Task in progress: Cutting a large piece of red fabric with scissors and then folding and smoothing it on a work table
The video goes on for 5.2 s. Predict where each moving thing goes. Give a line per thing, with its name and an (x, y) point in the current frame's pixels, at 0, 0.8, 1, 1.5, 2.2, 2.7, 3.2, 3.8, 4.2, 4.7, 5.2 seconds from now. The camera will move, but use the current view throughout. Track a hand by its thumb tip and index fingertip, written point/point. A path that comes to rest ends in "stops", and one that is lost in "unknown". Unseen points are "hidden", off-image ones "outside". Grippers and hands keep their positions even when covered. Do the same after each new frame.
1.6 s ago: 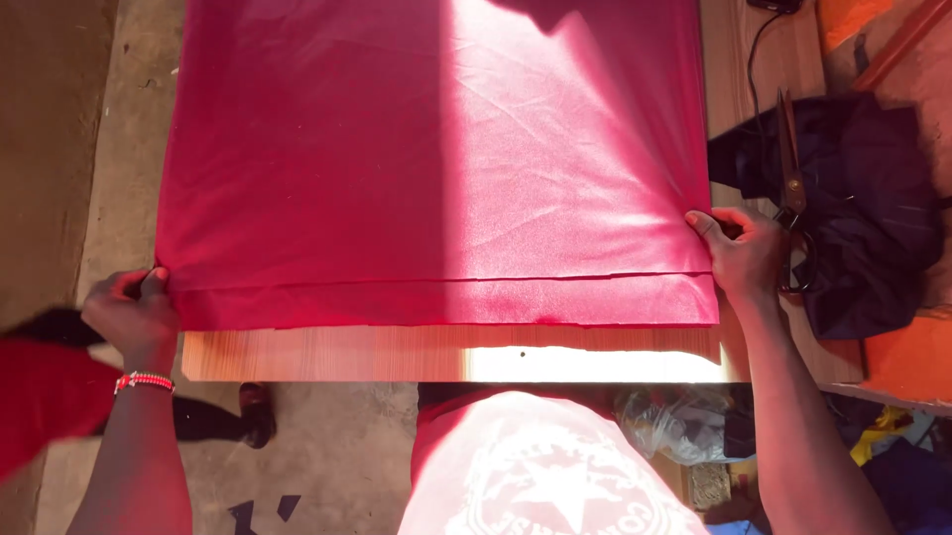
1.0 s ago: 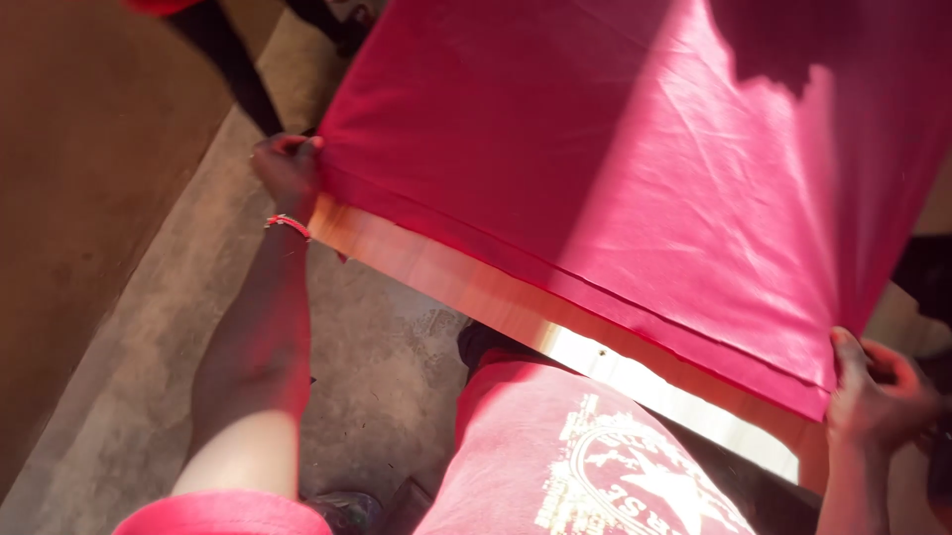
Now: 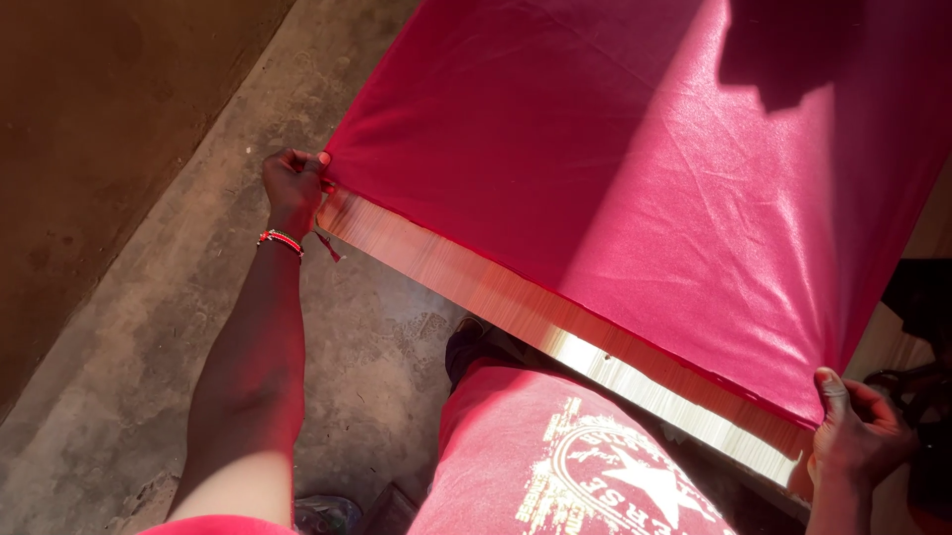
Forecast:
large red fabric: (625, 171) (635, 180) (638, 181) (627, 152) (659, 116) (666, 108) (669, 107) stops
left hand: (326, 151)/(320, 166) (323, 152)/(319, 166) (323, 157)/(320, 165) (567, 178)/(589, 161) (783, 382)/(840, 378) (794, 391)/(801, 378) (801, 384)/(810, 378) (803, 382)/(814, 371) (797, 384)/(836, 377) (785, 387)/(824, 370) (792, 389)/(810, 374)
right hand: (825, 368)/(841, 376) (829, 369)/(840, 377) (827, 373)/(836, 382) (814, 384)/(821, 394) (805, 426)/(817, 414) (793, 417)/(809, 417) (807, 415)/(816, 415) (800, 418)/(811, 414) (785, 422)/(797, 419) (785, 426)/(794, 417) (788, 431)/(796, 420)

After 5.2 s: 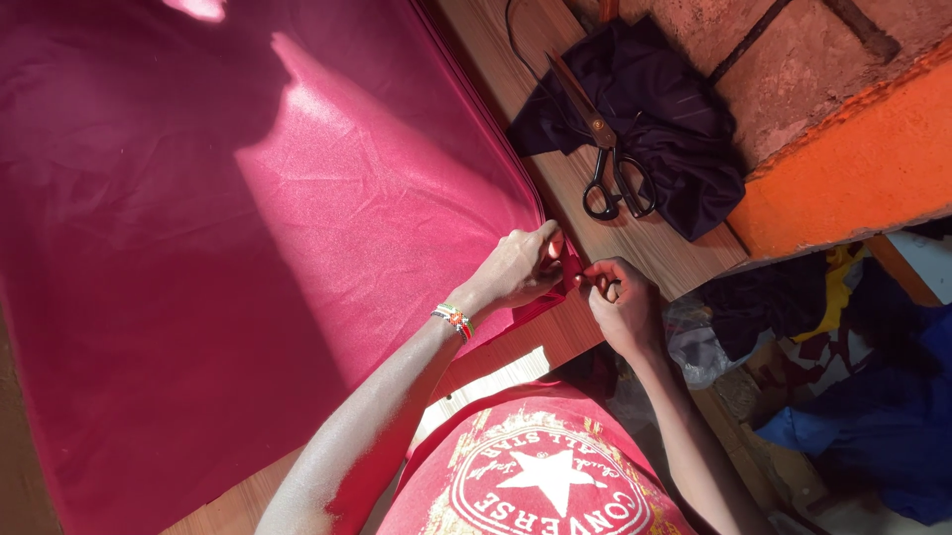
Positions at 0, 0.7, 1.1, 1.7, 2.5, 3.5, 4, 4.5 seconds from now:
left hand: (560, 270)/(558, 247) (563, 270)/(570, 236) (562, 270)/(558, 246) (563, 269)/(561, 240) (563, 282)/(561, 235) (554, 258)/(563, 232) (560, 264)/(559, 229) (556, 252)/(567, 231)
right hand: (596, 290)/(591, 277) (585, 280)/(584, 269) (587, 280)/(584, 269) (583, 282)/(583, 271) (583, 285)/(576, 270) (586, 284)/(586, 268) (581, 284)/(582, 266) (588, 285)/(574, 268)

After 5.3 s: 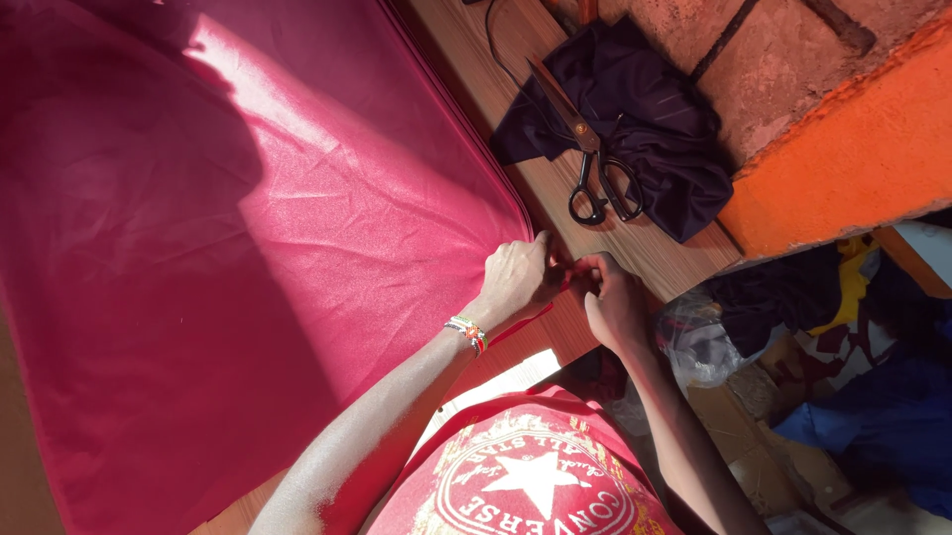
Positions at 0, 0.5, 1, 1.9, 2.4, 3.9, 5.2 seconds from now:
large red fabric: (245, 230) (244, 230) (243, 231) (248, 228) (247, 230) (243, 265) (275, 292)
left hand: (547, 259)/(557, 234) (548, 259)/(555, 241) (552, 272)/(559, 225) (551, 264)/(563, 239) (546, 258)/(559, 224) (564, 255)/(547, 234) outside
right hand: (585, 284)/(578, 271) (590, 283)/(576, 268) (570, 284)/(573, 277) (581, 287)/(566, 272) (595, 292)/(574, 280) (595, 283)/(588, 273) (466, 274)/(456, 229)

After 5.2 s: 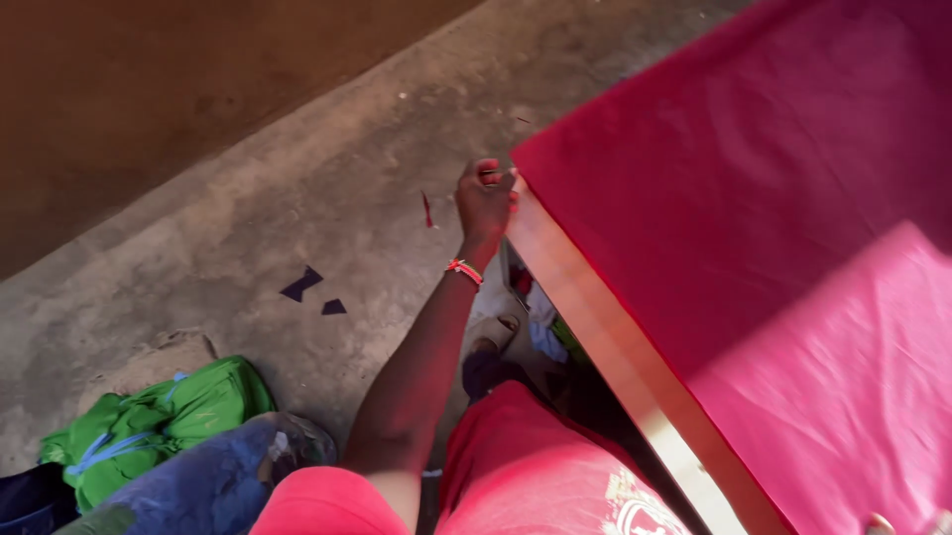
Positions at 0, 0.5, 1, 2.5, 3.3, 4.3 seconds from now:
large red fabric: (781, 253) (728, 192) (724, 197) (822, 267) outside outside
left hand: (513, 171)/(500, 166) (544, 134)/(533, 157) (560, 121)/(543, 152) (708, 192)/(733, 148) outside outside

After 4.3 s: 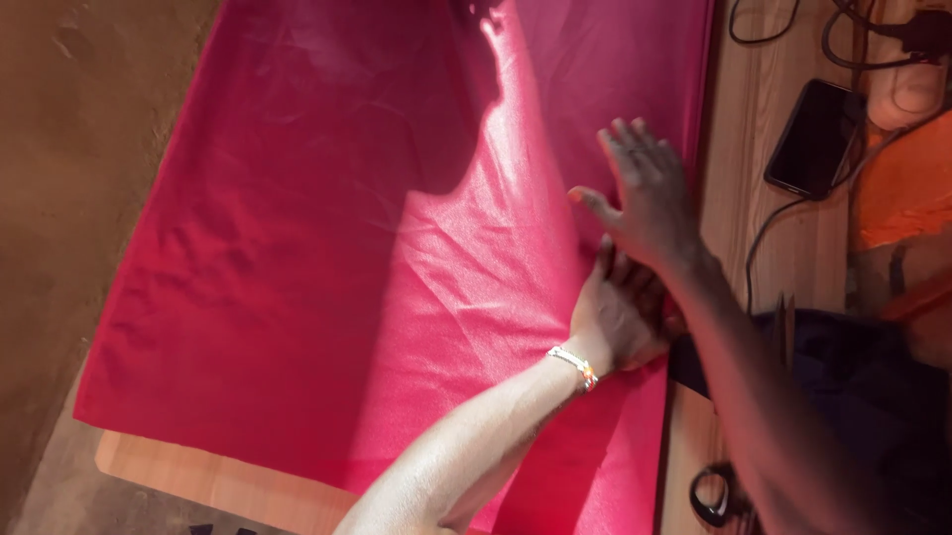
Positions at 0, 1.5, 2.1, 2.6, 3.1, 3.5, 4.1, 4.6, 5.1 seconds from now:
left hand: (671, 330)/(670, 285) (438, 144)/(386, 105) (439, 147)/(387, 102) (445, 141)/(392, 107) (447, 147)/(393, 112) (445, 145)/(391, 110) (443, 144)/(391, 111) (445, 146)/(392, 112) (534, 247)/(513, 202)
right hand: (575, 198)/(603, 133) (633, 146)/(669, 111) (636, 17)/outside (648, 6)/outside (556, 236)/(596, 162) (602, 300)/(662, 254) (614, 297)/(665, 252) stops

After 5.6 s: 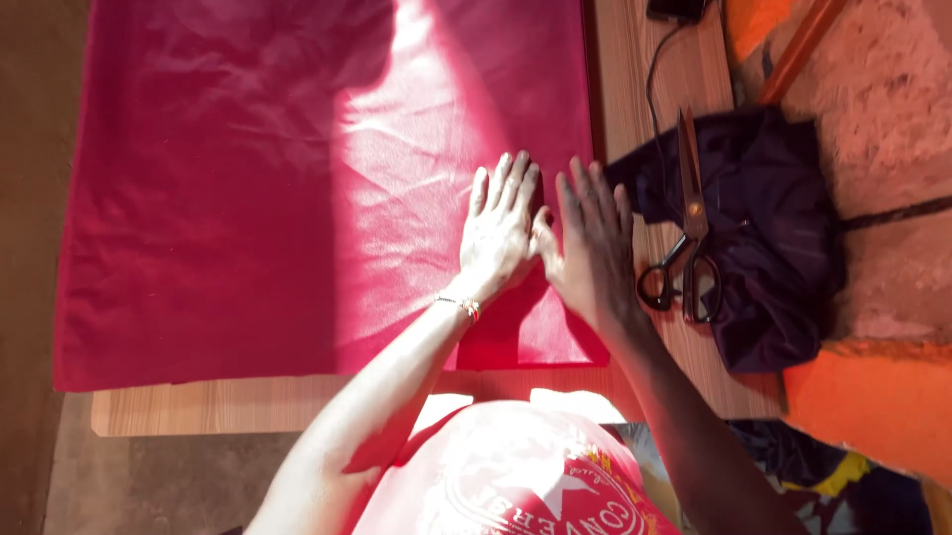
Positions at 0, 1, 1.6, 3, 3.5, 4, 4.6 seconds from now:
large red fabric: (335, 178) (335, 178) (335, 178) (319, 189) stops
left hand: (544, 214)/(535, 167) (548, 207)/(534, 163) (550, 207)/(537, 164) (596, 282)/(575, 283) (571, 290)/(576, 252) (583, 289)/(579, 289) (572, 294)/(588, 297)
right hand: (536, 223)/(559, 175) (554, 295)/(576, 247) (556, 296)/(577, 249) (587, 329)/(593, 324) (590, 318)/(603, 319) (596, 318)/(606, 313) (582, 318)/(588, 311)

